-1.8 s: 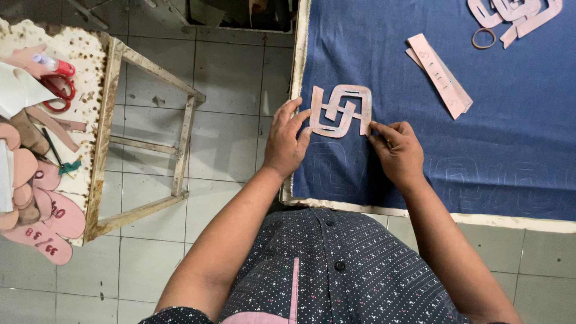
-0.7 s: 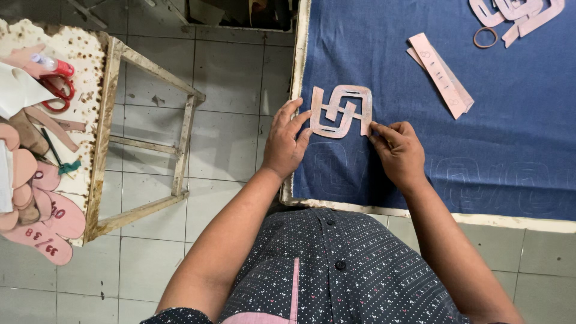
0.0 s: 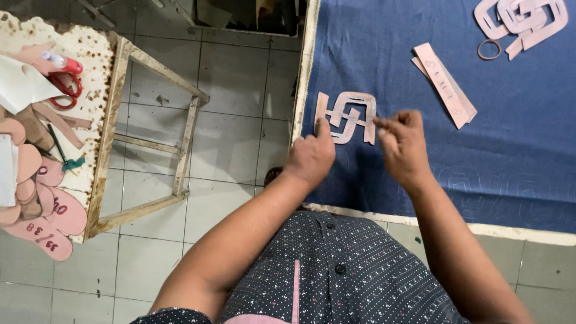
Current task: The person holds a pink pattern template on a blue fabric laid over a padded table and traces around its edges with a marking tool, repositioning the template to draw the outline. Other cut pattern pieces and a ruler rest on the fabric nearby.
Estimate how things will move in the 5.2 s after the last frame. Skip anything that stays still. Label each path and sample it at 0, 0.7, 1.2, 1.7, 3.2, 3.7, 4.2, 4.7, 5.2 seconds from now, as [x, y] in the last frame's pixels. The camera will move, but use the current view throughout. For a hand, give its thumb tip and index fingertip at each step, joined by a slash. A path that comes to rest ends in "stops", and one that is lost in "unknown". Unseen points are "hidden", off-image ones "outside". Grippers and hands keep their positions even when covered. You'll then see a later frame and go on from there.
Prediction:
thin marking pen: [373, 121] [320, 116] [320, 112] [327, 86] [334, 132] [355, 115] [359, 104] [369, 111] [367, 124]
left hand: [321, 148]/[319, 128] [329, 150]/[321, 119] [326, 148]/[323, 122] [327, 131]/[324, 126] [321, 131]/[326, 114] [320, 135]/[338, 114] [326, 132]/[340, 114] [327, 132]/[347, 116] [320, 133]/[339, 114]
right hand: [382, 129]/[374, 119] [320, 116]/[322, 114] [321, 109]/[322, 110] [329, 82]/[329, 82] [337, 136]/[338, 132] [358, 116]/[361, 112] [362, 108]/[363, 104] [372, 112]/[373, 110] [371, 126]/[373, 123]

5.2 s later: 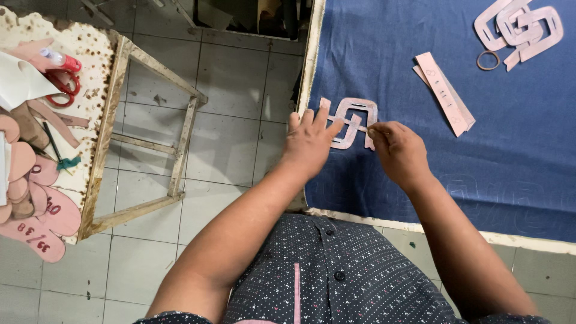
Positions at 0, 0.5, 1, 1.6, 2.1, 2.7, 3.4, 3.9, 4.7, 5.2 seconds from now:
thin marking pen: [367, 130] [342, 152] [327, 138] [342, 119] [338, 120] [343, 106] [352, 98] [353, 98] [380, 149] [373, 148]
left hand: [321, 137]/[340, 119] [318, 134]/[325, 126] [324, 155]/[326, 123] [330, 141]/[328, 112] [329, 141]/[329, 116] [335, 139]/[338, 124] [342, 144]/[364, 132] [350, 143]/[364, 136] [342, 146]/[365, 133] [338, 149]/[361, 134]
right hand: [371, 132]/[373, 129] [346, 160]/[346, 155] [331, 148]/[329, 144] [344, 120]/[348, 116] [341, 122]/[343, 118] [346, 112]/[347, 107] [357, 102]/[355, 97] [358, 102]/[356, 97] [384, 155]/[384, 151] [375, 151]/[377, 147]

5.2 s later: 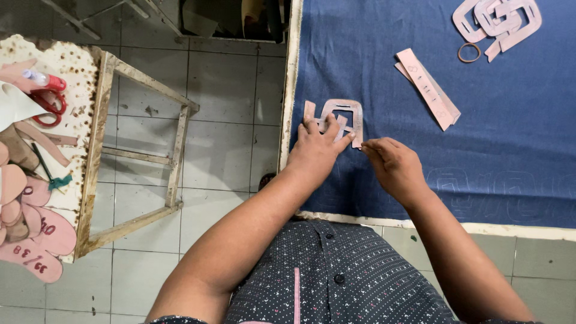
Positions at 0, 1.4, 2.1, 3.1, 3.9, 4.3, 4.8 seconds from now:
thin marking pen: [363, 147] [341, 106] [346, 107] [341, 120] [332, 135] [335, 143] [335, 142]
left hand: [329, 149]/[351, 132] [319, 141]/[328, 129] [317, 140]/[328, 127] [312, 136]/[330, 119] [313, 139]/[325, 116] [312, 138]/[325, 116] [311, 136]/[331, 113]
right hand: [365, 149]/[366, 146] [342, 110]/[343, 106] [349, 112]/[350, 107] [345, 125]/[345, 120] [335, 140]/[334, 136] [337, 146]/[340, 143] [336, 147]/[338, 145]

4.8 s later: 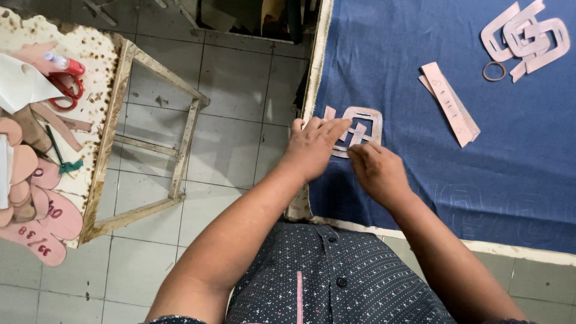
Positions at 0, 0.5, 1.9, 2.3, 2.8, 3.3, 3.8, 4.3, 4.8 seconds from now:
pink interlocking pattern template: [352, 132] [352, 132] [402, 134] [409, 141] [404, 139] [403, 144] stops
thin marking pen: [349, 149] [380, 114] [412, 146] [430, 155] [440, 154] [445, 159] [441, 154] stops
left hand: [325, 141]/[347, 120] [337, 144]/[349, 129] [341, 165]/[331, 139] [344, 168]/[346, 143] [372, 161]/[370, 138] stops
right hand: [350, 155]/[352, 152] [381, 113]/[383, 111] [402, 153]/[408, 131] [420, 157]/[439, 132] [429, 153]/[435, 135] [428, 161]/[432, 141] [428, 163]/[433, 131] stops

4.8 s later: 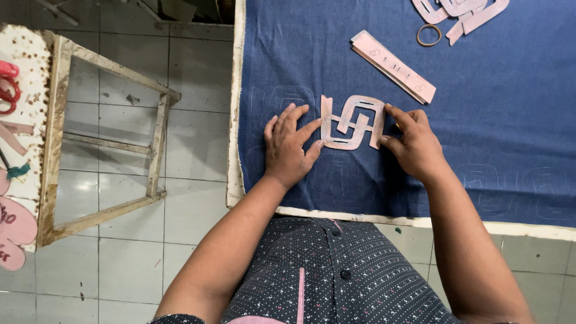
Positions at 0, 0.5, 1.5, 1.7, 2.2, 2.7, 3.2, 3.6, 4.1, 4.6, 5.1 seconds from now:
thin marking pen: [395, 129] [396, 128] [396, 129] [395, 129] [359, 101] [326, 125] [328, 92] [339, 96] [344, 114] [354, 138] [369, 120]
left hand: [321, 144]/[320, 122] [322, 144]/[322, 123] [322, 146]/[328, 126] [323, 144]/[328, 125] [335, 145]/[327, 120] [345, 151]/[342, 141] [335, 140]/[334, 133] [329, 136]/[331, 128] [326, 136]/[330, 130] [329, 130]/[330, 124] [337, 137]/[349, 118]
right hand: [383, 140]/[388, 106] [383, 141]/[387, 106] [383, 141]/[387, 106] [384, 141]/[387, 106] [364, 107]/[359, 98] [330, 126]/[328, 120] [334, 90]/[333, 93] [341, 93]/[344, 93] [348, 119]/[351, 114] [357, 143]/[358, 140] [371, 122]/[375, 119]

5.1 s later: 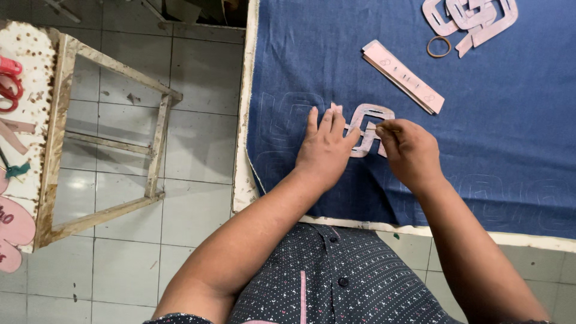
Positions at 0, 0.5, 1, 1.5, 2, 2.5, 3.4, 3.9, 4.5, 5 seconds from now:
thin marking pen: [376, 128] [378, 117] [383, 131] [379, 149] [367, 159] [336, 137] [356, 120] [366, 104] [401, 121] [393, 160]
left hand: [343, 143]/[355, 125] [345, 145]/[362, 130] [347, 145]/[365, 133] [334, 141]/[339, 126] [335, 147]/[340, 124] [336, 151]/[339, 129] [337, 142]/[352, 128] [349, 146]/[355, 127] [360, 149]/[378, 137] [356, 151]/[374, 137]
right hand: [378, 130]/[382, 127] [379, 122]/[384, 119] [387, 136]/[390, 133] [379, 155]/[382, 151] [369, 163]/[370, 159] [341, 145]/[342, 140] [359, 119]/[363, 114] [370, 107]/[373, 103] [401, 124]/[403, 122] [397, 165]/[400, 162]

